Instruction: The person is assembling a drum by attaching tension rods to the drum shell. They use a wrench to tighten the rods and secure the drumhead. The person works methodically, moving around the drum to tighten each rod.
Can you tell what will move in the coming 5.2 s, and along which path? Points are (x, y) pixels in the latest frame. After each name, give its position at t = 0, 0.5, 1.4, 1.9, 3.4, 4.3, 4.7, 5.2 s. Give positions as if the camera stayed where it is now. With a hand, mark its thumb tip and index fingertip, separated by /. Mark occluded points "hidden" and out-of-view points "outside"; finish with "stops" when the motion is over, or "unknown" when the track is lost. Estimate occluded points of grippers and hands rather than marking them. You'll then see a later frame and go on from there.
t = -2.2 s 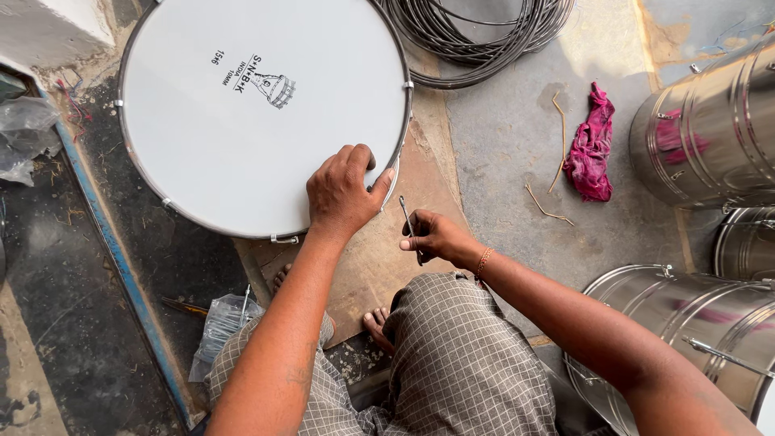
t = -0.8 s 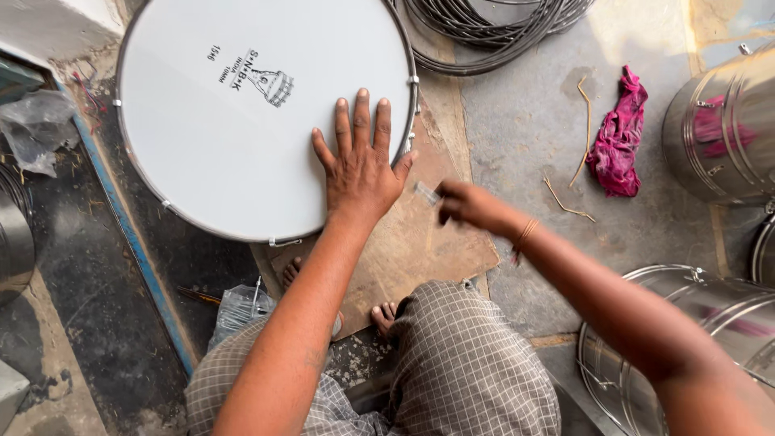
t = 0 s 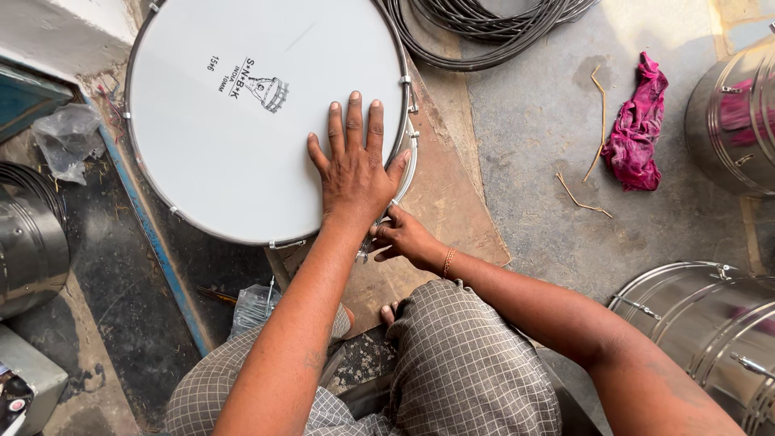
steel drum with white drumhead: (268, 107) (267, 111) (262, 105) (265, 111) (230, 178) (247, 100) stops
small steel wrench: (374, 236) (421, 196) (416, 186) (388, 238) (423, 110) (376, 226) (417, 179) (374, 224)
left hand: (407, 154)/(377, 100) (408, 153)/(376, 100) (405, 157)/(373, 106) (402, 155)/(374, 103) (249, 227)/(247, 231) (411, 132)/(377, 79) (412, 143)/(377, 85) (410, 135)/(376, 77)
right hand: (373, 225)/(371, 218) (412, 190)/(416, 195) (410, 192)/(419, 198) (381, 240)/(383, 236) (403, 106)/(420, 111) (372, 224)/(369, 223) (413, 179)/(422, 182) (371, 219)/(373, 218)

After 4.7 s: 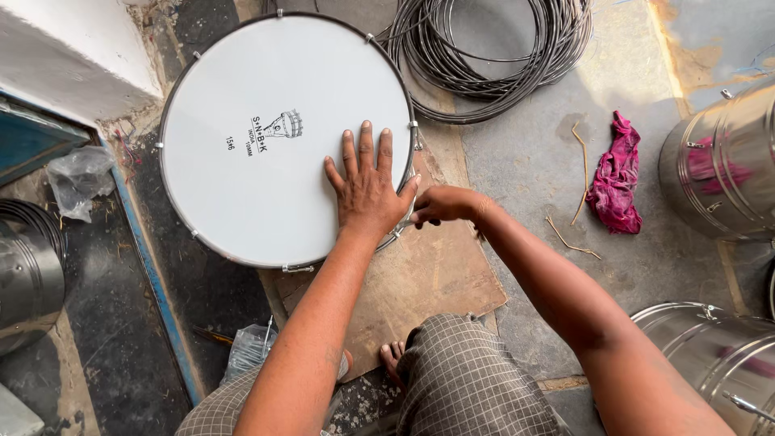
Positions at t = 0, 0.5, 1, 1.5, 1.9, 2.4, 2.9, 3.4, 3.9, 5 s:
steel drum with white drumhead: (287, 142) (288, 141) (287, 147) (290, 145) (286, 146) (288, 144) (272, 168) (212, 232) (247, 199) (267, 176)
small steel wrench: (418, 216) (378, 257) (441, 178) (377, 260) (419, 223) (379, 256) (460, 225) (478, 287) (390, 253) (393, 287)
left hand: (416, 183)/(386, 132) (414, 176)/(386, 126) (410, 179)/(382, 133) (410, 176)/(382, 131) (410, 178)/(382, 132) (410, 177)/(384, 132) (406, 185)/(380, 145) outside (200, 217)/(153, 210) (409, 192)/(374, 146)
right hand: (415, 216)/(422, 219) (375, 252)/(377, 252) (443, 180)/(446, 183) (372, 254)/(373, 253) (415, 220)/(423, 222) (368, 257)/(362, 261) (457, 229)/(463, 237) (476, 296)/(490, 300) (375, 240)/(383, 241) (387, 285)/(389, 281)

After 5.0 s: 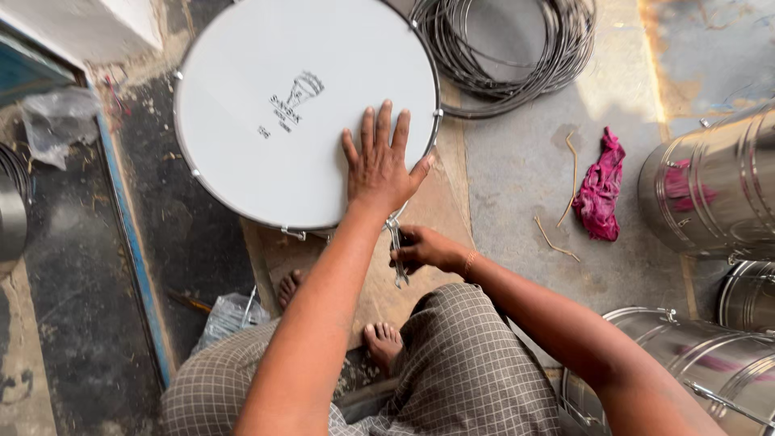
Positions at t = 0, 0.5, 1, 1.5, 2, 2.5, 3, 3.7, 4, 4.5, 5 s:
steel drum with white drumhead: (308, 109) (325, 87) (327, 92) (329, 90) (332, 93) (326, 89) (326, 95) (320, 87) (316, 88) (319, 95) (320, 93)
small steel wrench: (397, 252) (417, 200) (427, 221) (391, 242) (421, 204) (384, 240) (419, 214) (391, 236) (420, 225) (376, 237) (373, 232)
right hand: (392, 250)/(393, 247) (411, 212)/(410, 212) (428, 224)/(427, 235) (387, 251)/(387, 245) (419, 200)/(421, 208) (380, 249)/(379, 245) (418, 209)/(423, 218) (384, 231)/(380, 234) (415, 226)/(422, 234) (366, 227)/(359, 230) (372, 220)/(364, 224)

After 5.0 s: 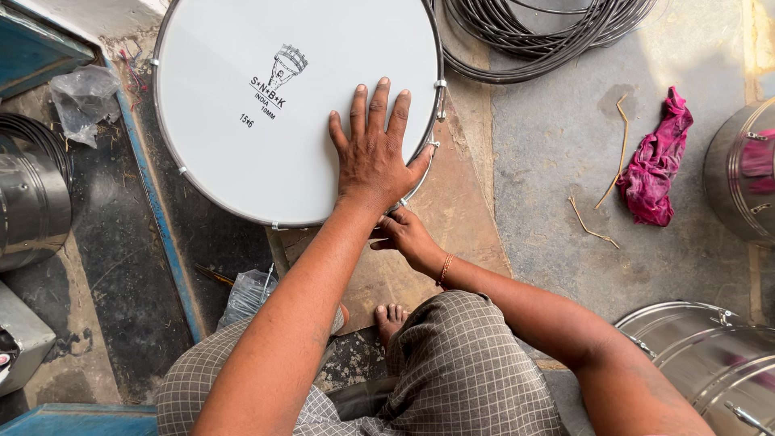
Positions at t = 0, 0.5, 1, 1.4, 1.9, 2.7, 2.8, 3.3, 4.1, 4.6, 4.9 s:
steel drum with white drumhead: (298, 92) (295, 86) (294, 96) (282, 109) (315, 113) (328, 120) (313, 125) (302, 73) (316, 87) (317, 84) (316, 80)
small steel wrench: (381, 226) (433, 200) (385, 233) (438, 257) (471, 231) (503, 151) (492, 192) (414, 215) (444, 230) (438, 209) (459, 197)
left hand: (428, 152)/(405, 96) (430, 151)/(405, 90) (429, 153)/(405, 95) (421, 138)/(383, 83) (258, 158)/(199, 141) (359, 215)/(318, 216) (349, 220)/(317, 218) (477, 144)/(456, 69) (470, 144)/(455, 80) (466, 139)/(453, 76) (463, 137)/(451, 76)
right hand: (380, 215)/(374, 217) (430, 204)/(438, 213) (387, 224)/(383, 225) (432, 261)/(442, 262) (460, 221)/(467, 224) (492, 150)/(498, 150) (487, 194)/(489, 187) (405, 219)/(401, 212) (445, 237)/(445, 240) (434, 211)/(430, 212) (457, 195)/(461, 203)

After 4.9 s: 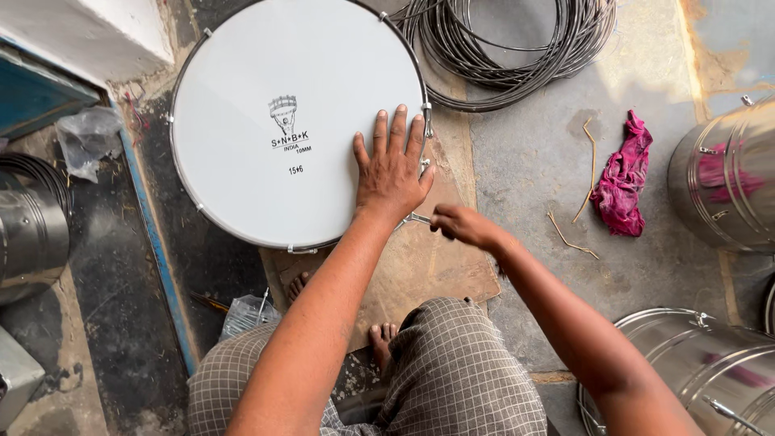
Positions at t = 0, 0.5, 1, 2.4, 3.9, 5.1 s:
steel drum with white drumhead: (299, 122) (299, 125) (292, 130) (300, 183) (290, 141) (292, 129)
small steel wrench: (432, 222) (393, 246) (427, 241) (496, 255) (406, 262) (410, 257)
left hand: (431, 168)/(417, 117) (432, 167)/(418, 116) (425, 170)/(411, 120) (339, 270)/(276, 221) (434, 178)/(403, 123) (430, 170)/(406, 117)
right hand: (431, 220)/(435, 227) (382, 243)/(380, 237) (430, 248)/(432, 252) (487, 259)/(497, 267) (401, 264)/(404, 260) (407, 258)/(410, 260)

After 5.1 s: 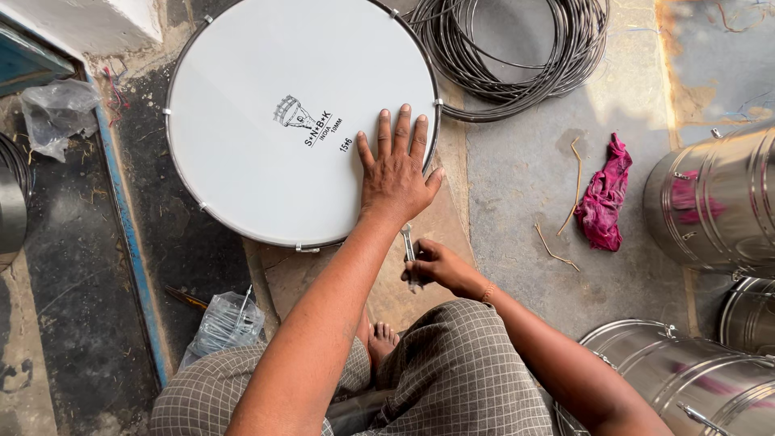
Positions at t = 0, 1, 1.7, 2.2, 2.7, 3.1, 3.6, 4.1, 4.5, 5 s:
steel drum with white drumhead: (303, 120) (307, 121) (306, 121) (308, 118) (308, 118) (309, 118) (308, 116) (310, 119) (304, 181) (304, 181)
small steel wrench: (411, 258) (405, 256) (443, 208) (390, 247) (389, 255) (438, 202) (390, 248) (433, 202) (476, 273) (454, 240)
left hand: (441, 172)/(421, 118) (432, 170)/(420, 119) (432, 171)/(419, 118) (429, 170)/(420, 120) (430, 169)/(420, 120) (431, 170)/(419, 118) (428, 169)/(419, 118) (434, 170)/(422, 120) (405, 176)/(350, 133) (358, 247)/(306, 198)
right hand: (408, 260)/(410, 262) (402, 254)/(402, 253) (438, 206)/(444, 214) (387, 237)/(383, 238) (384, 241)/(377, 240) (433, 207)/(441, 212) (383, 243)/(377, 243) (428, 209)/(435, 212) (483, 279)/(485, 284) (443, 246)/(450, 244)

